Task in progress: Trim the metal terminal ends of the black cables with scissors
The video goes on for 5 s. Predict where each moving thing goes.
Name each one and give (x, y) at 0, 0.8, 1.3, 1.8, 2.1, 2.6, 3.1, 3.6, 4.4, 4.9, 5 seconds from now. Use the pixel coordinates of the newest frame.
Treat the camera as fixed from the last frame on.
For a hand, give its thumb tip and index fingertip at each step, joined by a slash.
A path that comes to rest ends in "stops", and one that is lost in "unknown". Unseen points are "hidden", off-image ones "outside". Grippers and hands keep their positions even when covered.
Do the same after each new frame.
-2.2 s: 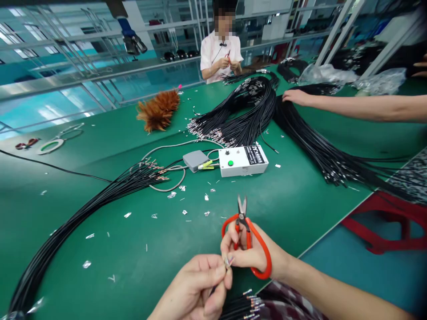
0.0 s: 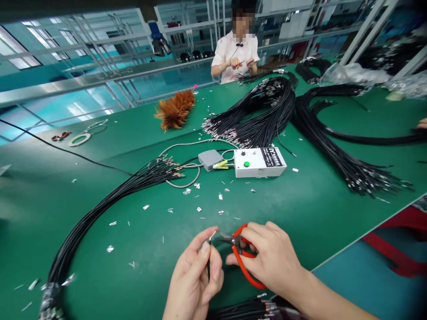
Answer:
red-handled scissors: (239, 245) (241, 248) (276, 226) (265, 230) (265, 227) (264, 232) (262, 233) (252, 247) (264, 230) (263, 241) (263, 239)
black cable: (209, 265) (212, 270) (152, 244) (171, 252) stops
black cable: hidden hidden hidden (220, 274) (230, 258) (216, 264) (219, 264) (235, 271) (233, 269) (225, 267) (225, 267)
left hand: (212, 238)/(219, 229) (218, 241)/(225, 233) (162, 214)/(147, 202) (227, 267)/(230, 273) (237, 259)/(244, 265) (231, 255)/(233, 262) (231, 255)/(234, 265) (236, 270)/(247, 276) (240, 267)/(241, 288) (229, 264)/(236, 274) (229, 265)/(236, 272)
right hand: (227, 252)/(244, 251) (230, 251)/(247, 256) (275, 210)/(270, 241) (252, 243)/(254, 247) (246, 247)/(250, 242) (240, 249)/(246, 242) (239, 254)/(245, 245) (256, 266)/(259, 264) (249, 254)/(253, 247) (241, 258)/(247, 256) (241, 258)/(248, 257)

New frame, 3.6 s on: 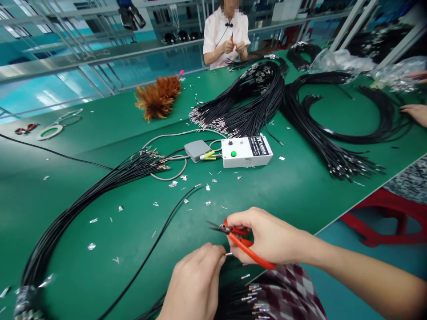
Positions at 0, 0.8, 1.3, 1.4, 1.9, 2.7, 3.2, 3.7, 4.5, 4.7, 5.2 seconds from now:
red-handled scissors: (235, 236) (247, 219) (247, 228) (247, 227) (242, 231) (247, 225) (251, 226) (237, 251) (243, 221) (243, 220) (236, 226)
black cable: (219, 259) (216, 258) (208, 257) (208, 256) (205, 256) (209, 253) (210, 262) (217, 266) (213, 253) (212, 254) (207, 250)
left hand: (220, 257)/(231, 263) (223, 255)/(224, 274) (213, 253)/(220, 262) (213, 254)/(219, 260) (214, 251)/(219, 257) (216, 248)/(218, 260) (219, 258)/(224, 269) (225, 265)/(236, 279) (218, 251)/(220, 268) (219, 254)/(222, 268) (214, 245)/(217, 262)
right hand: (238, 253)/(241, 250) (230, 243)/(236, 235) (224, 246)/(231, 244) (224, 247)/(231, 244) (222, 253)/(230, 244) (222, 245)/(233, 236) (228, 249)/(236, 242) (237, 260)/(236, 261) (226, 247)/(233, 236) (225, 244)/(232, 234) (219, 249)/(225, 239)

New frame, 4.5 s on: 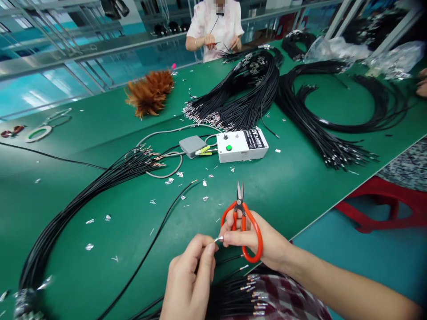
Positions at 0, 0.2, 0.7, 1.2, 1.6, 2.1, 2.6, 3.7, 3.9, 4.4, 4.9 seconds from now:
red-handled scissors: (240, 213) (240, 213) (233, 219) (236, 217) (242, 214) (241, 223) (245, 218) (242, 246) (237, 247) (234, 244) (239, 245)
black cable: (211, 246) (210, 248) (205, 244) (208, 244) (208, 245) (207, 248) (214, 242) (199, 240) (204, 239) (208, 239) (200, 239)
left hand: (215, 245)/(218, 261) (217, 247)/(221, 260) (212, 238)/(215, 255) (213, 241)/(217, 255) (214, 245)/(218, 254) (214, 247)/(219, 250) (214, 247)/(221, 248) (205, 230)/(212, 240) (208, 232)/(212, 242) (213, 231)/(212, 247) (204, 231)/(209, 241)
right hand: (224, 240)/(231, 229) (222, 238)/(229, 228) (217, 243)/(222, 232) (219, 238)/(224, 231) (223, 233)/(229, 229) (222, 243)/(229, 236) (223, 239)/(231, 232) (230, 264)/(254, 254) (224, 270)/(247, 259) (220, 265)/(246, 253) (226, 266)/(250, 255)

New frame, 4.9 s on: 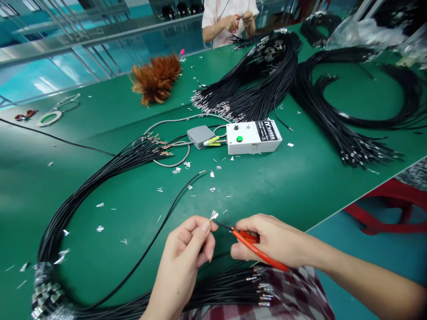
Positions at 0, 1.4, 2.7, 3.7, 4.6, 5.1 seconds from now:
red-handled scissors: (246, 237) (241, 233) (245, 221) (241, 203) (227, 218) (223, 220)
black cable: (207, 228) (200, 234) (207, 244) (208, 225) (190, 242) (193, 242)
left hand: (211, 220)/(217, 231) (207, 221)/(213, 237) (218, 238)/(225, 240) (215, 220)/(215, 223) (196, 216)/(203, 206) (200, 218)/(205, 209)
right hand: (233, 256)/(257, 248) (230, 250)/(253, 244) (241, 245)/(242, 228) (214, 220)/(231, 210) (215, 225)/(229, 220) (212, 222)/(229, 221)

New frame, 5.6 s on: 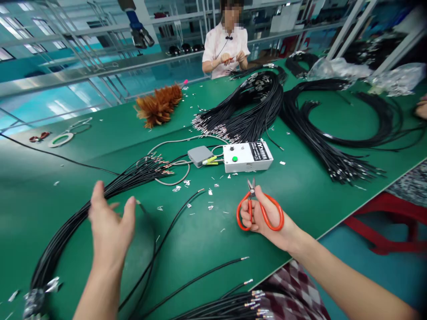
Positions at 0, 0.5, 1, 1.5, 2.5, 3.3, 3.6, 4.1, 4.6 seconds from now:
red-handled scissors: (255, 201) (254, 220) (241, 226) (243, 224) (250, 225) (250, 226) (253, 226) (249, 227) (245, 257)
black cable: (154, 249) (200, 230) stops
black cable: (193, 279) (217, 254) (206, 257) (213, 250) (204, 254) (204, 260) (208, 254) (210, 251) (200, 248)
left hand: (143, 197)/(115, 182) (225, 250)/(230, 253) (220, 248)/(224, 254) (220, 251)/(227, 250) (217, 249)/(221, 258) (219, 252)/(222, 252) (222, 252)/(223, 257) (218, 247)/(222, 248) (215, 242)/(217, 243)
right hand: (256, 185)/(247, 210) (237, 230)/(239, 231) (223, 249)/(227, 246) (227, 244)/(230, 236) (223, 244)/(235, 236) (225, 243)/(234, 236) (226, 242)/(240, 236) (224, 238)/(236, 234) (228, 276)/(255, 269)

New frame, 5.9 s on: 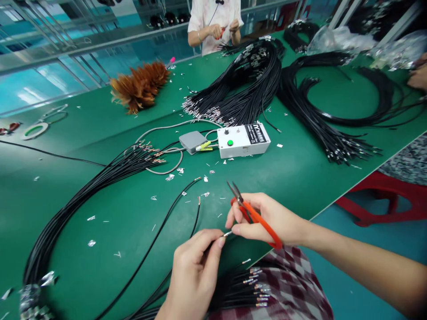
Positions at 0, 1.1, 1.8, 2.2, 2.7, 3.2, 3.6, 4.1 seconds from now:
red-handled scissors: (248, 211) (241, 228) (258, 221) (251, 235) (252, 248) (243, 201) (238, 217) (227, 225)
black cable: (209, 248) (216, 234) (205, 239) (211, 237) (211, 236) (213, 238) (209, 236) (203, 234)
left hand: (223, 240)/(230, 244) (213, 242)/(220, 234) (214, 235)/(220, 235) (216, 238)/(222, 237) (217, 235)/(222, 234) (220, 235)/(221, 242) (215, 233)/(214, 243) (208, 229)/(208, 243)
right hand: (234, 232)/(241, 227) (242, 275)/(238, 251) (231, 231)/(243, 228) (224, 232)/(229, 231) (230, 233)/(237, 239) (218, 222)/(230, 214) (218, 224)/(231, 222) (218, 230)/(232, 225)

